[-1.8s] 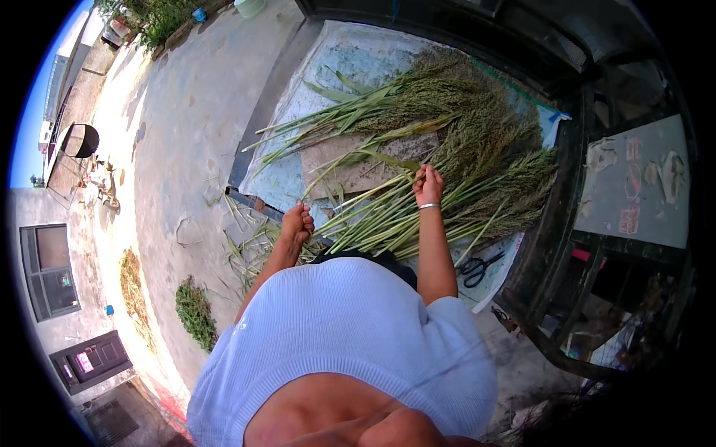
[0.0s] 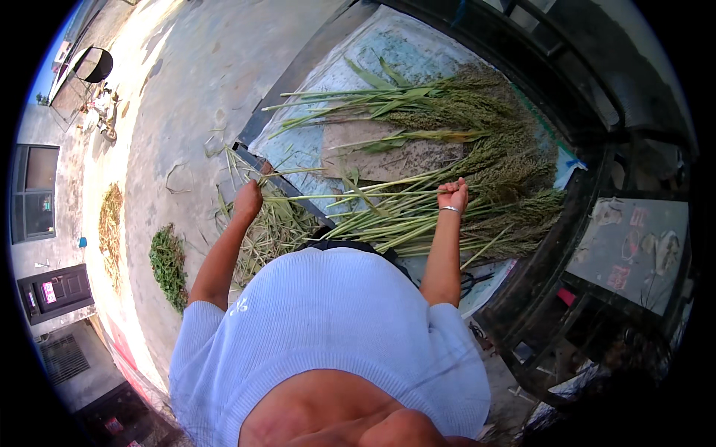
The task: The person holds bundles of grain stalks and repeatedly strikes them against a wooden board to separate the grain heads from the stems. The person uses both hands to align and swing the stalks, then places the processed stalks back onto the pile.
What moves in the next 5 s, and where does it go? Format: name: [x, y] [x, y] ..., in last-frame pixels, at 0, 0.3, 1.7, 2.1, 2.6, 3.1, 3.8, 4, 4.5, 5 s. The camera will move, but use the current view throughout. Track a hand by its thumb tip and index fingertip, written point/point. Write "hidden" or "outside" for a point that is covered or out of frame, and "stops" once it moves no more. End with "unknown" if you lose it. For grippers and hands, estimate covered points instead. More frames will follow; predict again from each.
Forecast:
black scissors: [470, 282] [470, 282] [470, 282] [474, 280] [475, 296] [337, 269] [307, 254] [310, 247] [349, 217] [379, 164]
long green grain stalk: [447, 190] [480, 197] [438, 180] [428, 181] [415, 202] [407, 212] [402, 216] [399, 205] hidden hidden
left hand: [258, 186]/[256, 188] [177, 232]/[177, 232] [321, 230]/[314, 230] [301, 234]/[297, 234] [298, 219]/[299, 217] [315, 216]/[314, 217] [317, 219]/[317, 219] [315, 217]/[316, 217] [242, 225]/[236, 225] [346, 148]/[347, 141]
right hand: [468, 186]/[461, 176] [491, 196]/[486, 193] [485, 270]/[483, 268] [453, 275]/[452, 288] [456, 284]/[461, 286] [338, 275]/[347, 269] [325, 249]/[325, 256] [327, 242]/[330, 257] [359, 231]/[371, 231] [388, 178]/[390, 174]

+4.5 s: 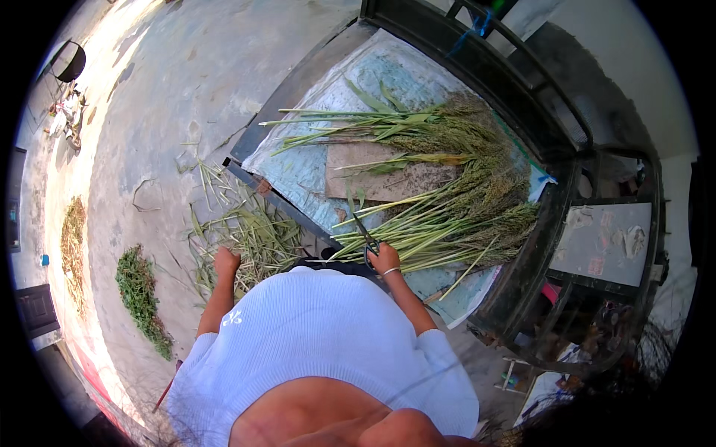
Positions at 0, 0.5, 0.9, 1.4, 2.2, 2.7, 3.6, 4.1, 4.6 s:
black scissors: [367, 238] [385, 189] stops
grain stalk with yellowish leaf: [414, 159] [416, 161] [428, 167] [429, 185] [415, 219] [409, 205] hidden hidden hidden
grain stalk with brownish stem: hidden hidden hidden hidden hidden hidden [401, 138] [375, 144] [378, 195]
left hand: [238, 249]/[231, 250] [348, 170]/[348, 163] [375, 179]/[370, 179] [371, 205]/[366, 209] [231, 172]/[232, 177] [303, 214]/[303, 208] [204, 230]/[201, 228] [250, 235]/[249, 234] [366, 194]/[362, 200]
right hand: [367, 251]/[378, 250] [388, 199]/[389, 195] [407, 179]/[403, 181] [398, 192]/[393, 195] [413, 220]/[405, 218] [386, 215]/[383, 217] [304, 195]/[305, 185] [371, 146]/[370, 152] [353, 199]/[356, 205]

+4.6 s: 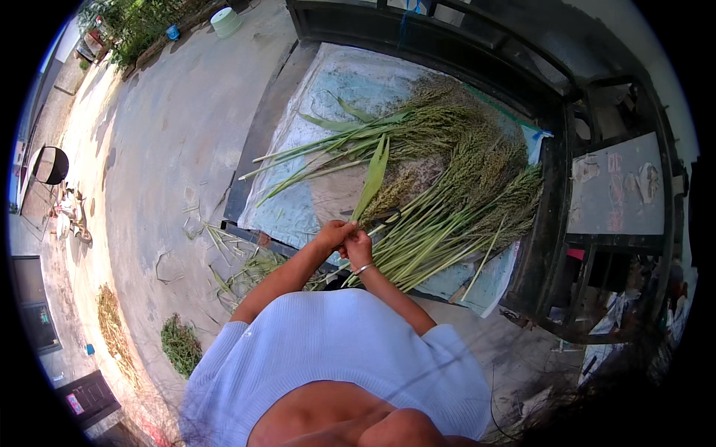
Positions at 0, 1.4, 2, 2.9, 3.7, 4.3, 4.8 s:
grain stalk with brownish stem: [360, 227] [419, 219] [422, 224] [458, 207] [428, 215] [460, 201] hidden
left hand: [354, 225]/[352, 231] [248, 260]/[245, 255] [346, 261]/[345, 260] [201, 243]/[203, 244] [337, 272]/[346, 276] [228, 299]/[228, 301] [284, 335]/[282, 334]
right hand: [344, 232]/[348, 236] [439, 200]/[424, 207] [445, 198]/[425, 209] [488, 193]/[466, 202] [458, 184]/[439, 203] [473, 189]/[461, 197] [355, 170]/[357, 169]

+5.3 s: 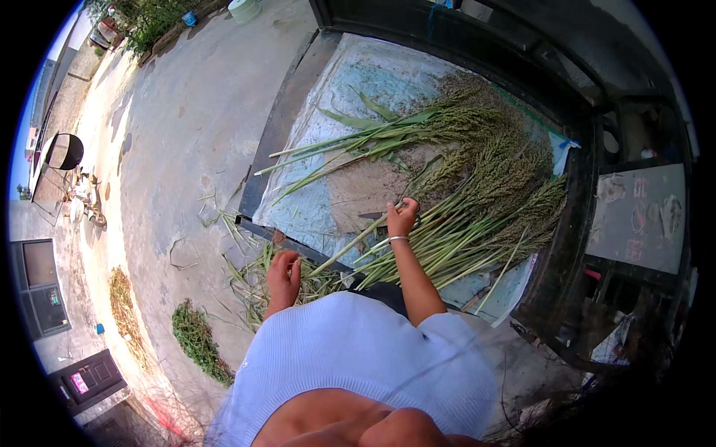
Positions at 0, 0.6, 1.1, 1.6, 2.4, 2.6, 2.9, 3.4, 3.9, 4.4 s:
grain stalk with slender green head: [401, 206] [411, 241] [395, 242] [389, 235] [460, 234] [450, 249] [468, 253] [473, 244] [474, 221] hidden
left hand: [302, 264]/[299, 258] [347, 248]/[346, 250] [364, 220]/[362, 230] [353, 215]/[353, 223] [246, 263]/[242, 259] [331, 264]/[328, 261] [352, 277]/[350, 275] [354, 272]/[356, 275] [249, 317]/[248, 317] [295, 330]/[293, 329]
right hand: [389, 204]/[402, 200] [391, 208]/[394, 216] [384, 205]/[382, 212] [381, 204]/[378, 211] [482, 200]/[471, 200] [479, 196]/[465, 197] [490, 198]/[473, 197] [499, 196]/[486, 198] [473, 204]/[478, 205] [381, 148]/[382, 157]

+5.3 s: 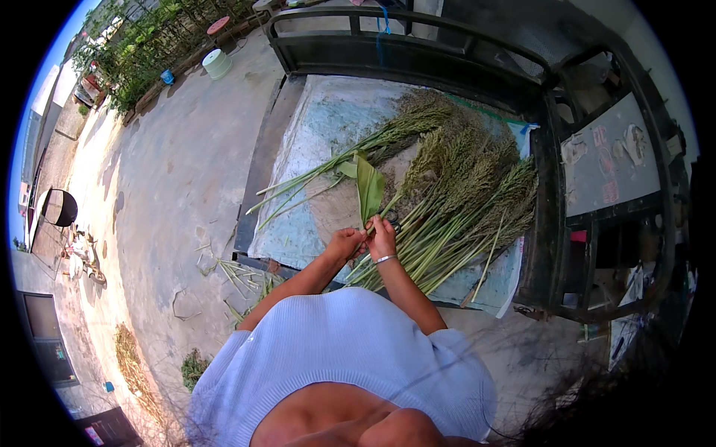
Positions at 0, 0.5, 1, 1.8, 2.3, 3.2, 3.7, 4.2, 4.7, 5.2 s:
thick grain stalk with bushy head: [380, 218] [421, 219] [422, 208] [423, 200] [469, 191] hidden hidden hidden hidden hidden
thin grain stalk with dark head: hidden [339, 186] [339, 186] [339, 186] [339, 186] [345, 192] [348, 231] [351, 227] [365, 218] [389, 214]
left hand: [364, 231]/[362, 241] [231, 227]/[234, 234] [269, 266]/[266, 254] [334, 273]/[331, 273] [282, 301]/[285, 307] [296, 364]/[295, 364] [311, 263]/[304, 251] [332, 252]/[331, 238] [331, 245]/[334, 251] [216, 250]/[221, 259]
right hand: [378, 215]/[373, 221] [441, 201]/[430, 208] [445, 187]/[434, 194] [447, 176]/[433, 186] [495, 173]/[482, 182] [336, 187]/[339, 194] [338, 226]/[346, 234] [336, 231]/[336, 240] [363, 214]/[358, 222] [399, 202]/[391, 210]

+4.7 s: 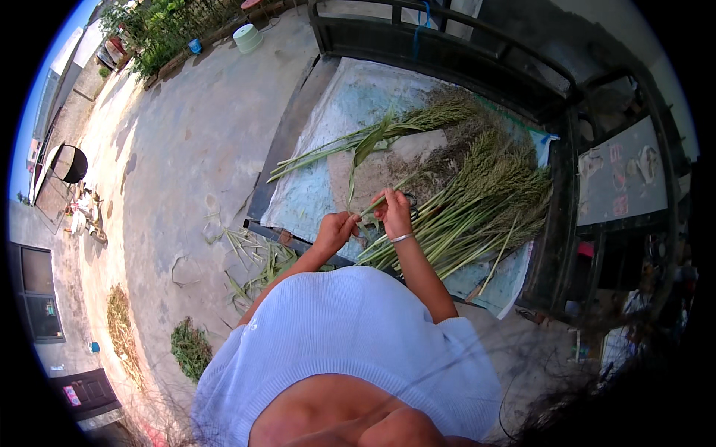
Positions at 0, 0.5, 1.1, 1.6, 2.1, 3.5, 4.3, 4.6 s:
thin grain stalk with dark head: [387, 197] [408, 193] [400, 179] [425, 179] [444, 192] hidden hidden hidden
bunch of leafy grain stalks: [375, 133] [375, 133] [375, 133] [375, 133] [375, 133] [443, 198] [426, 194] [426, 194]
left hand: [354, 216]/[355, 222] [235, 208]/[239, 218] [346, 246]/[349, 253] [313, 240]/[310, 243] [259, 329]/[255, 332] [310, 319]/[308, 318] [296, 314]/[292, 309] [343, 276]/[339, 264]
right hand: [390, 189]/[383, 197] [425, 184]/[416, 190] [422, 163]/[410, 166] [452, 155]/[437, 173] [443, 197]/[453, 198] [436, 207]/[432, 196] [417, 226]/[420, 226] [432, 237]/[428, 236]

